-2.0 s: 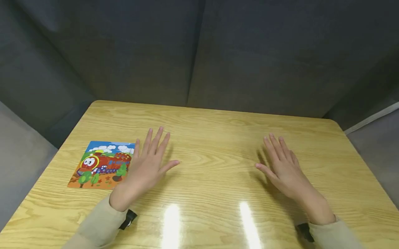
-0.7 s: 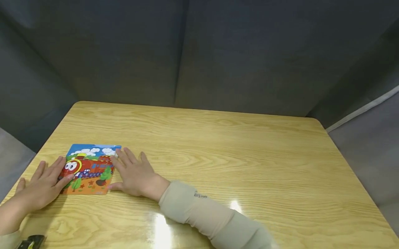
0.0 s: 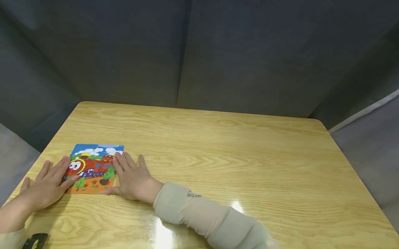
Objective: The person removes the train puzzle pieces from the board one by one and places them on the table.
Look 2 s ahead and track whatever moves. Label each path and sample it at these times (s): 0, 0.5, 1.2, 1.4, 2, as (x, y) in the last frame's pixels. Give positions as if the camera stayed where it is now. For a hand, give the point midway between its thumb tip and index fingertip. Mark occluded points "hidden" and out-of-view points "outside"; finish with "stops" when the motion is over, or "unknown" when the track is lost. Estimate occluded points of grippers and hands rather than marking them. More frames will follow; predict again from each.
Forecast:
train puzzle board: (90, 169) (98, 170) (116, 172) (122, 172) (139, 175)
puzzle piece with cloud and red roof: (112, 155) (118, 157) (134, 159) (140, 159) (156, 161)
puzzle piece with cloud and blue sky: (97, 154) (104, 155) (120, 157) (126, 157) (142, 159)
puzzle piece with sky and train chimney: (81, 153) (87, 154) (104, 156) (109, 157) (126, 159)
puzzle piece with red carriage and treetop: (106, 169) (113, 171) (131, 173) (137, 173) (155, 175)
puzzle piece with red body and blue wheels: (90, 169) (98, 170) (116, 172) (122, 172) (139, 175)
puzzle piece with train face: (75, 167) (82, 169) (99, 171) (106, 171) (123, 173)
left hand: (83, 163) (90, 165) (108, 170) (113, 171) (130, 175)

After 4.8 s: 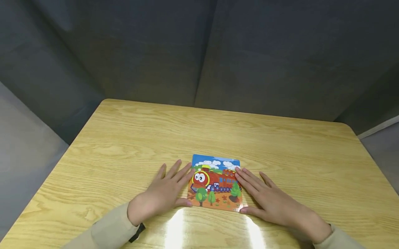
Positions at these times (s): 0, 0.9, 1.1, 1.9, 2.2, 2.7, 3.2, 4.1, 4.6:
puzzle piece with cloud and red roof: (231, 170) (230, 170) (230, 170) (230, 170) (230, 170) (230, 168) (231, 169) (269, 171) (296, 172)
left hand: (200, 184) (212, 188) (220, 190) unknown
right hand: (242, 189) (242, 182) (242, 173) (241, 163) (241, 162) (239, 160) (238, 162) (274, 165) (299, 168)

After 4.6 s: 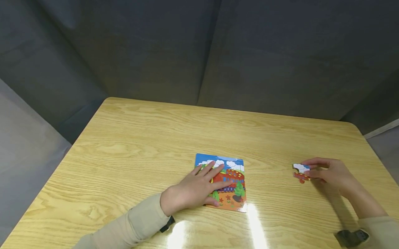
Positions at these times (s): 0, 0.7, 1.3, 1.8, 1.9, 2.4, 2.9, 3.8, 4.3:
puzzle piece with cloud and blue sky: (220, 164) (220, 164) (220, 164) (220, 164) (220, 164) (220, 164) (219, 164) (235, 162) (279, 165)
right hand: (304, 168) (311, 168) (300, 162) (252, 159) (244, 159) (230, 158) (227, 159) (244, 158) (284, 160)

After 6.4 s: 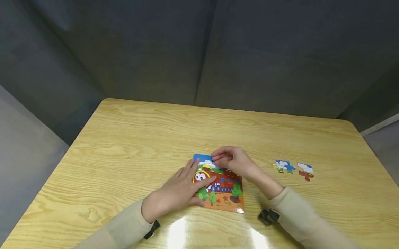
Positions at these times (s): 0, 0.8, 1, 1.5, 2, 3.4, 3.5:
puzzle piece with sky and train chimney: (203, 163) (203, 163) (203, 163) (201, 162) (229, 159) (260, 163) (260, 163)
right hand: (221, 158) (216, 154) (212, 155) (209, 158) (235, 153) (263, 157) (262, 157)

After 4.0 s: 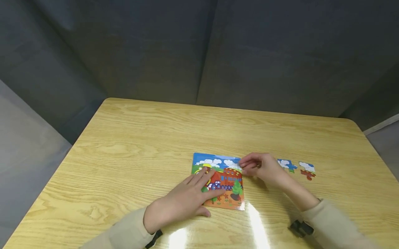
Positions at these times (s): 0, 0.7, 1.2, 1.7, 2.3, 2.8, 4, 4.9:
puzzle piece with red carriage and treetop: (233, 183) (233, 183) (232, 181) (244, 181) (287, 190) (311, 192) stops
right hand: (246, 166) (234, 171) (234, 174) (248, 173) (287, 184) (312, 187) (253, 176) (225, 166)

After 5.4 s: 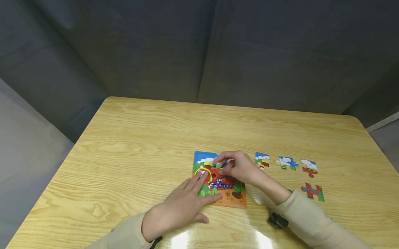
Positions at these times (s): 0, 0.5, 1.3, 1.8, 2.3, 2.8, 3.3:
puzzle piece with red body and blue wheels: (218, 176) (251, 174) (291, 186) stops
right hand: (223, 167) (255, 165) (292, 178) (283, 175) (233, 169) (216, 167) (213, 170)

